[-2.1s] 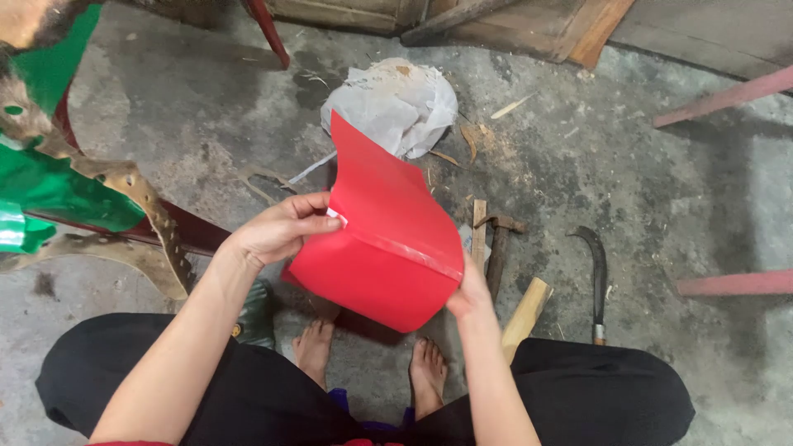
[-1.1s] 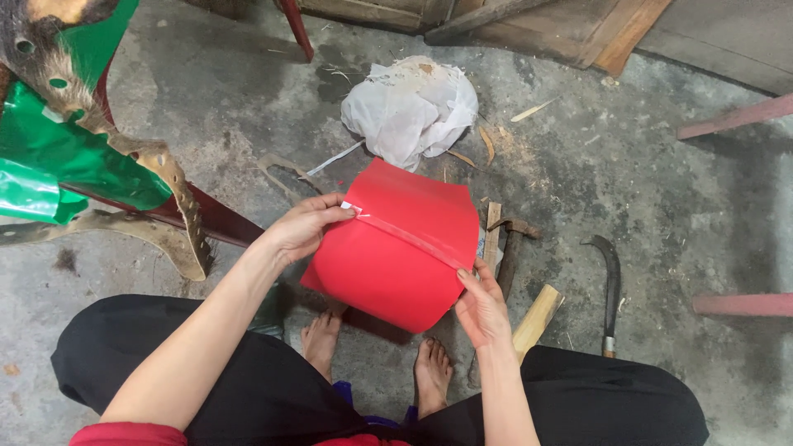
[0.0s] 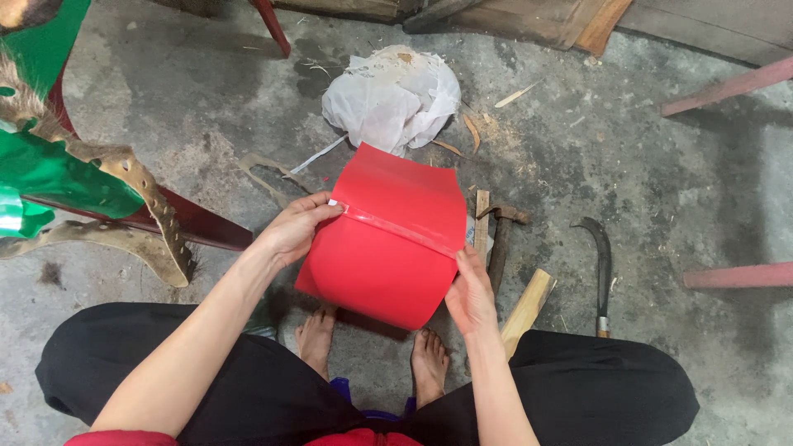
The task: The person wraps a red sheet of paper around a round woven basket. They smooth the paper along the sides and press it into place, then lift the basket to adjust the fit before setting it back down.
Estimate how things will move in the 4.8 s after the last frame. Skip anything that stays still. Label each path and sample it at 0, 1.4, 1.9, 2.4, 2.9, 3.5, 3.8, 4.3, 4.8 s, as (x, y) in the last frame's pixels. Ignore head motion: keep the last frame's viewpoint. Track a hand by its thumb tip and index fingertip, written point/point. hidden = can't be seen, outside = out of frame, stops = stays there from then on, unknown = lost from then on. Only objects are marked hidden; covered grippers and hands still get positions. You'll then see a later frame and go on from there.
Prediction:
red paper sheet with taped seam: (390, 234) (398, 235) (399, 233) (399, 234) (398, 236) (394, 237) (392, 238) (394, 239) (405, 239)
white tape backing strip: (335, 203) (338, 220) (339, 220) (345, 222) (334, 224) (324, 224) (318, 217) (311, 213) (310, 205)
left hand: (346, 207)/(351, 202) (348, 224)/(344, 212) (349, 223)/(341, 211) (352, 221)/(344, 204) (346, 232)/(335, 208) (336, 239)/(333, 210) (325, 235)/(326, 207) (294, 210)/(297, 191) (264, 195)/(278, 178)
right hand: (458, 253)/(457, 239) (453, 261)/(470, 246) (462, 256)/(475, 246) (465, 257)/(482, 249) (464, 256)/(479, 251) (458, 256)/(473, 254) (456, 257)/(471, 255) (459, 257)/(475, 254) (474, 259)/(488, 257)

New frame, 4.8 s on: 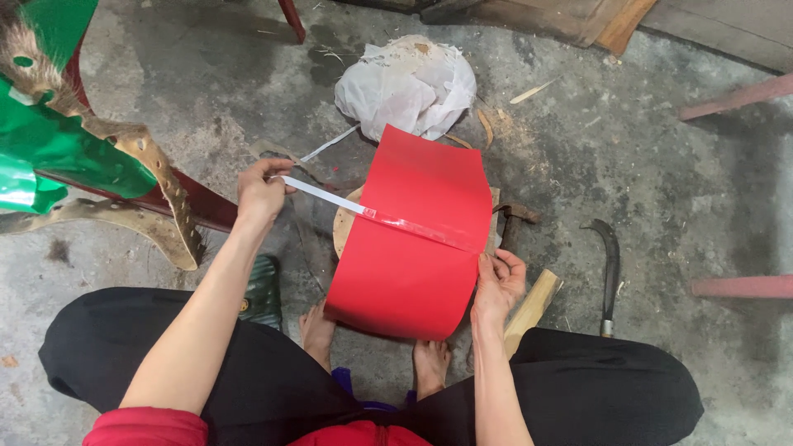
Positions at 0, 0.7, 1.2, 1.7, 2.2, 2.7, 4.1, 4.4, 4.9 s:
white tape backing strip: (321, 193) (310, 184) (280, 192) (286, 194) (291, 193) (289, 196) (313, 192) (318, 186) (319, 183)
left hand: (275, 181)/(290, 164) (255, 165)/(253, 147) (350, 211)/(353, 205) (354, 216)/(352, 207) (354, 219)/(353, 207) (354, 218)/(354, 211) (350, 219)/(356, 208) (354, 217)/(355, 212) (352, 210)/(358, 203)

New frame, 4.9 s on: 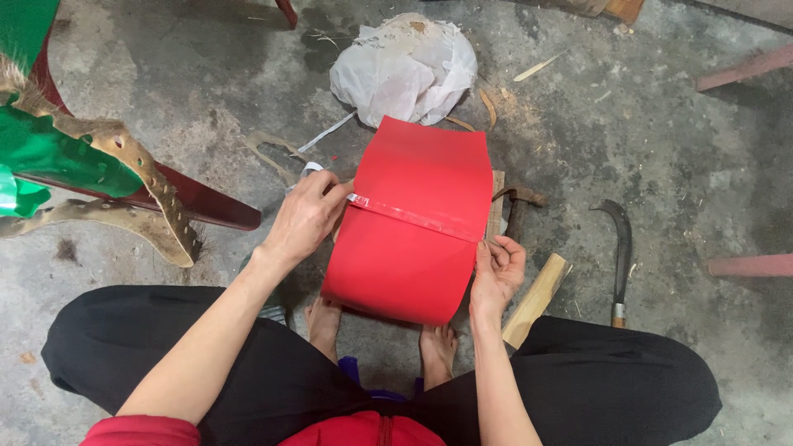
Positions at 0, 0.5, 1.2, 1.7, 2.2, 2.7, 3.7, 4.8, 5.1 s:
white tape backing strip: (307, 171) (290, 192) (287, 192) (287, 194) (289, 197) (289, 197) (349, 172) (254, 162) (254, 162)
left hand: (343, 198)/(350, 191) (343, 205)/(351, 196) (343, 212)/(350, 199) (342, 202)/(348, 196) (358, 195)/(362, 184) (363, 196)/(364, 184) (339, 171)/(341, 162) (360, 211)/(361, 205) (358, 213)/(361, 206)
right hand: (482, 242)/(497, 240) (484, 245)/(500, 238) (520, 242)/(533, 240) (338, 250)/(350, 214) (337, 247)/(359, 219) (339, 246)/(358, 225) (340, 242)/(357, 208) (341, 249)/(356, 227) (339, 248)/(355, 226)

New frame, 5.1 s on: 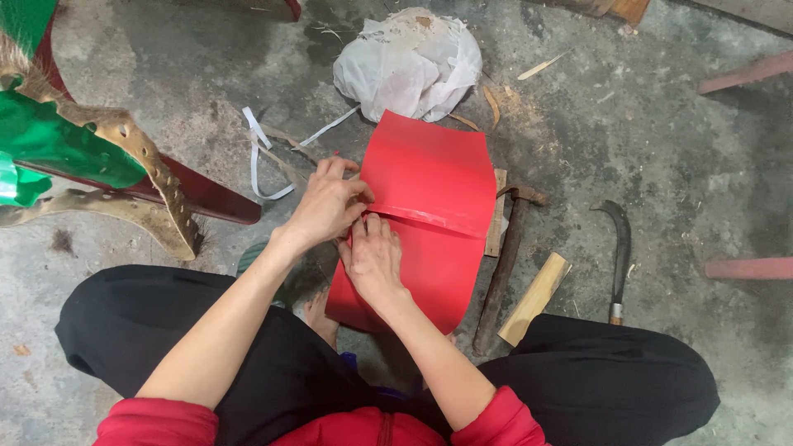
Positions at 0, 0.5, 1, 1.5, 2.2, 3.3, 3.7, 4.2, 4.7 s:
right hand: (340, 245)/(356, 223) (340, 247)/(357, 233) (341, 238)/(354, 221) (340, 239)/(354, 215) (341, 239)/(353, 212) (362, 248)/(363, 225) (446, 245)/(457, 219) (442, 249)/(461, 222) (441, 250)/(460, 223)

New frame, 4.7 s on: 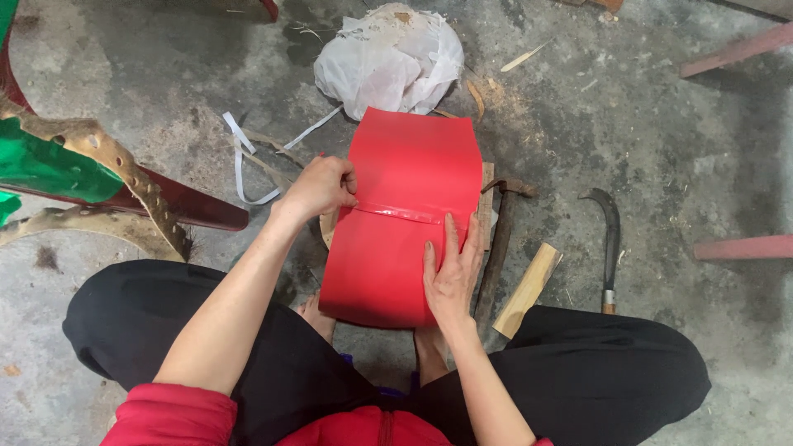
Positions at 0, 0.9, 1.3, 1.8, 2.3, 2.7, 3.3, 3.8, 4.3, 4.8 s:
left hand: (357, 206)/(352, 194) (352, 206)/(332, 193) (351, 206)/(317, 199) (346, 205)/(319, 200) (361, 206)/(321, 183) (359, 209)/(325, 190) (357, 208)/(329, 177) (354, 205)/(333, 201) (352, 201)/(334, 198) (348, 203)/(329, 182)
right hand: (429, 243)/(447, 216) (427, 244)/(446, 217) (428, 245)/(445, 217) (428, 244)/(446, 217) (429, 244)/(448, 216) (429, 244)/(448, 218) (459, 237)/(467, 220) (463, 226)/(467, 228) (463, 227)/(465, 231) (470, 227)/(470, 231)

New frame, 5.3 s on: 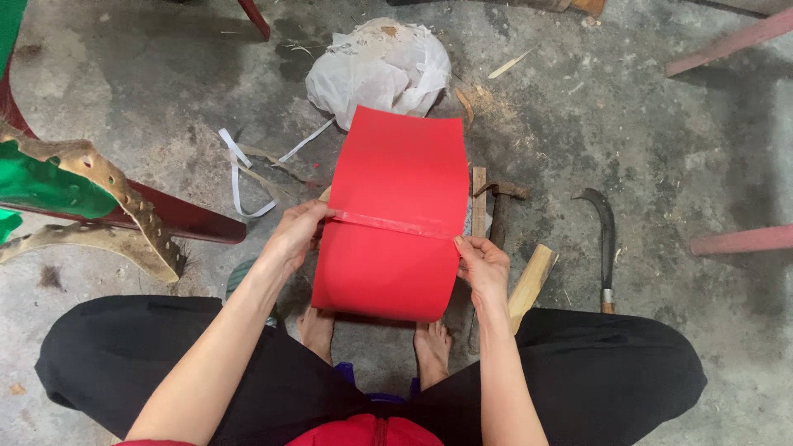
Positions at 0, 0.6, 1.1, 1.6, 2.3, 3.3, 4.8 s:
right hand: (458, 236)/(459, 241) (458, 237)/(460, 242) (463, 242)/(466, 245) (480, 235)/(478, 241) (384, 267)/(385, 243) (339, 250)/(340, 221) (349, 257)/(344, 236)

